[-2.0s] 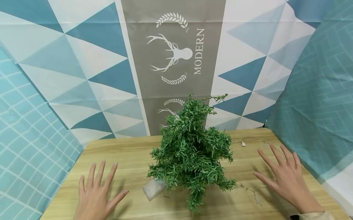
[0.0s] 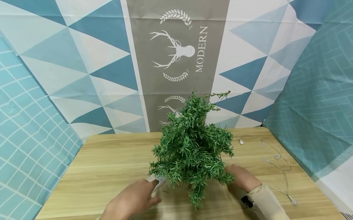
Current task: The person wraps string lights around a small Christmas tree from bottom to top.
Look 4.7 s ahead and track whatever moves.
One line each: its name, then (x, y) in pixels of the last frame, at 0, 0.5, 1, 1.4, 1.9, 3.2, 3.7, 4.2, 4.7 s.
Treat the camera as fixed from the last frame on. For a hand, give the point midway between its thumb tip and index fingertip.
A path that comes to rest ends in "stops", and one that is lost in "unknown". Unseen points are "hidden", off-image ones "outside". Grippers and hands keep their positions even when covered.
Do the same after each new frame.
string lights with battery box: (277, 160) (275, 160) (265, 161) (257, 164) (254, 165) (240, 170) (244, 166) (244, 164) (244, 157)
left hand: (157, 198) (165, 204) unknown
right hand: (230, 179) (227, 181) (212, 209) outside (209, 209) (240, 170) (246, 164) (254, 169) (249, 154)

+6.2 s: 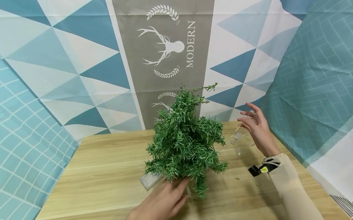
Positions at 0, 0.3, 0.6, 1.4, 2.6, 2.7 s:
string lights with battery box: (236, 134) (238, 132) (239, 126) (240, 123) (210, 85) (206, 81)
left hand: (187, 194) (187, 193) (187, 193) (163, 202) (114, 64) (121, 62)
right hand: (245, 112) (249, 100) (254, 90) (243, 80) (195, 58) (190, 58)

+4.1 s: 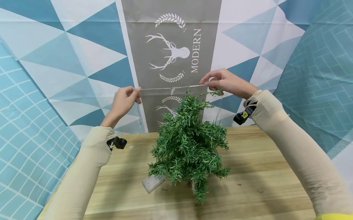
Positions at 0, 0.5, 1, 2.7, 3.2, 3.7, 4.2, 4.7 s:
string lights with battery box: (171, 88) (170, 94) (161, 106) (126, 145) (124, 150) (121, 154) (124, 153) (124, 159)
left hand: (137, 94) (129, 102) (128, 104) (97, 137) (92, 136) (97, 136) (108, 140) (113, 142)
right hand: (200, 83) (210, 93) (211, 110) (204, 129) (211, 131) unknown

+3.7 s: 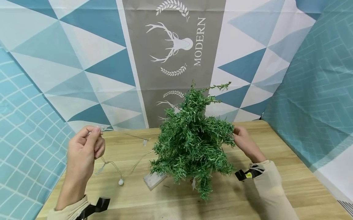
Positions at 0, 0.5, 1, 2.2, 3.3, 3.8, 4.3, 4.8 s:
string lights with battery box: (121, 153) (125, 151) (124, 158) (138, 170) (179, 156) (193, 159) (210, 183) (222, 199)
left hand: (95, 133) (108, 138) (112, 140) (117, 145) (144, 154) (156, 162) (161, 167) (177, 180)

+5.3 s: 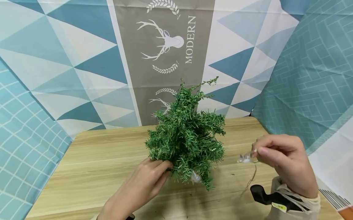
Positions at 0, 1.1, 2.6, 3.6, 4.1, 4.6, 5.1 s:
string lights with battery box: (237, 160) (229, 150) (228, 139) (223, 123) (219, 108) (208, 103) (194, 100)
small green Christmas tree: (185, 135) (185, 136) (186, 137) (179, 128) (177, 130) stops
left hand: (168, 173) (157, 163) (156, 164) (153, 158) (148, 153) (147, 152) (133, 142)
right hand: (254, 151) (237, 142) (234, 134) (240, 103) (224, 95) (206, 95) (188, 89)

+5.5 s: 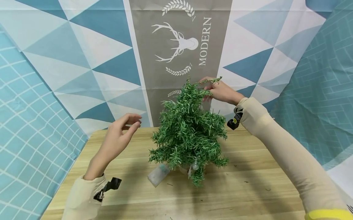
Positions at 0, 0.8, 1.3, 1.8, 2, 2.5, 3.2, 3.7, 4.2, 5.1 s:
string lights with battery box: (206, 98) (195, 96) (188, 96) (179, 95) (174, 94) (162, 96) (158, 102) (150, 110) (144, 121) (146, 132)
left hand: (136, 122) (162, 96) (176, 94) (170, 93) (162, 90) (148, 95) (138, 103) (133, 111) (128, 125) (138, 131)
right hand: (199, 86) (191, 84) (188, 83) (191, 91) (191, 94) (191, 101) (197, 103) (206, 106) (205, 106) (215, 117)

